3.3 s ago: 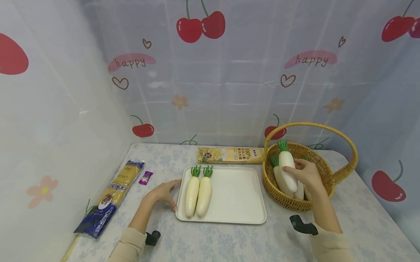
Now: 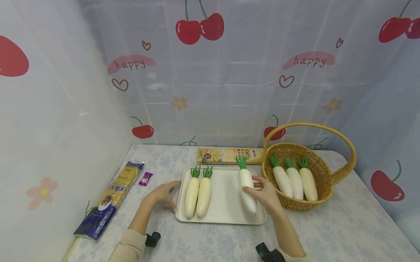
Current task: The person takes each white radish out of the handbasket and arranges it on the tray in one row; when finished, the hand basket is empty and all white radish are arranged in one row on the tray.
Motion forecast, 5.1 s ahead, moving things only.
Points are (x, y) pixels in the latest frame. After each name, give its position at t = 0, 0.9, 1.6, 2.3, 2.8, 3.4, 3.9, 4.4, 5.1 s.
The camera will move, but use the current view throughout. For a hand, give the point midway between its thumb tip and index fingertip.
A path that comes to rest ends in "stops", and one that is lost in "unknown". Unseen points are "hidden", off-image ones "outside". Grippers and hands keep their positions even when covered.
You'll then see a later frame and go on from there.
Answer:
white radish with green top: (247, 188) (238, 193) (232, 195) (225, 199) (221, 200) (218, 200) stops
right hand: (249, 182) (240, 187) (234, 190) (227, 193) (224, 195) (221, 194) stops

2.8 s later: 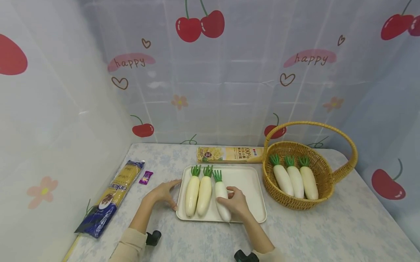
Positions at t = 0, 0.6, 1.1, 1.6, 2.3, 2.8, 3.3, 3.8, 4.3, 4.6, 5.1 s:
right hand: (224, 193) (221, 193) (220, 193) (221, 192) (221, 192) (221, 193) (221, 194) (230, 191) (255, 177) (276, 167) (296, 163)

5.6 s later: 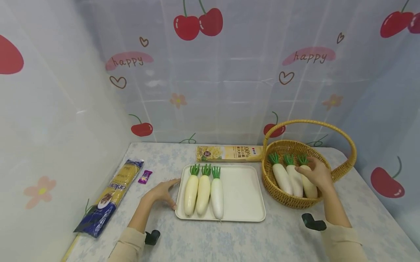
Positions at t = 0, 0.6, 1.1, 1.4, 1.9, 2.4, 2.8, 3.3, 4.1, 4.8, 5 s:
cream-white radish with green top: (308, 183) (308, 183) (308, 183) (307, 181) (307, 181) (307, 181) (307, 177) (304, 171) (294, 172) (279, 177) (275, 178)
right hand: (303, 162) (307, 167) (309, 171) (309, 171) (310, 173) (311, 173) (312, 170) (308, 163) (298, 162) (283, 168) (280, 169)

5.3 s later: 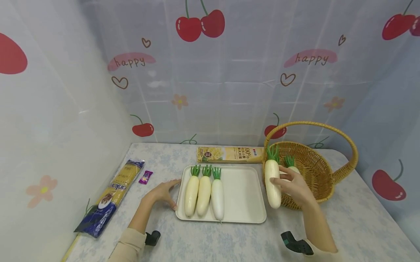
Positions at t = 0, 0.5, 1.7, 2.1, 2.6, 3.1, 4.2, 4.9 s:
cream-white radish with green top: (272, 183) (260, 186) (237, 193) (232, 194) stops
right hand: (276, 173) (262, 175) (240, 186) (234, 186) (234, 187) (234, 187) (242, 184) (282, 160)

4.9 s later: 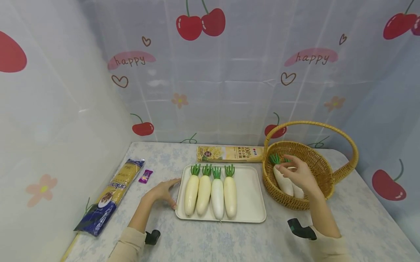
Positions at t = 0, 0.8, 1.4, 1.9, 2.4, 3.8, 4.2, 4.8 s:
white radish with green top: (283, 180) (283, 180) (283, 180) (282, 178) (280, 177) (282, 173) (278, 178) (263, 185)
right hand: (282, 160) (288, 167) (285, 172) (283, 176) (282, 178) (285, 170) (281, 174) (266, 180)

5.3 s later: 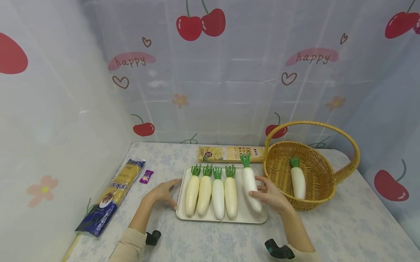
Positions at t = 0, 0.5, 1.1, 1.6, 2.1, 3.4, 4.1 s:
white radish with green top: (251, 188) (247, 193) (245, 195) stops
right hand: (253, 184) (249, 190) (248, 192) (247, 193) (249, 192) (285, 164) (302, 170)

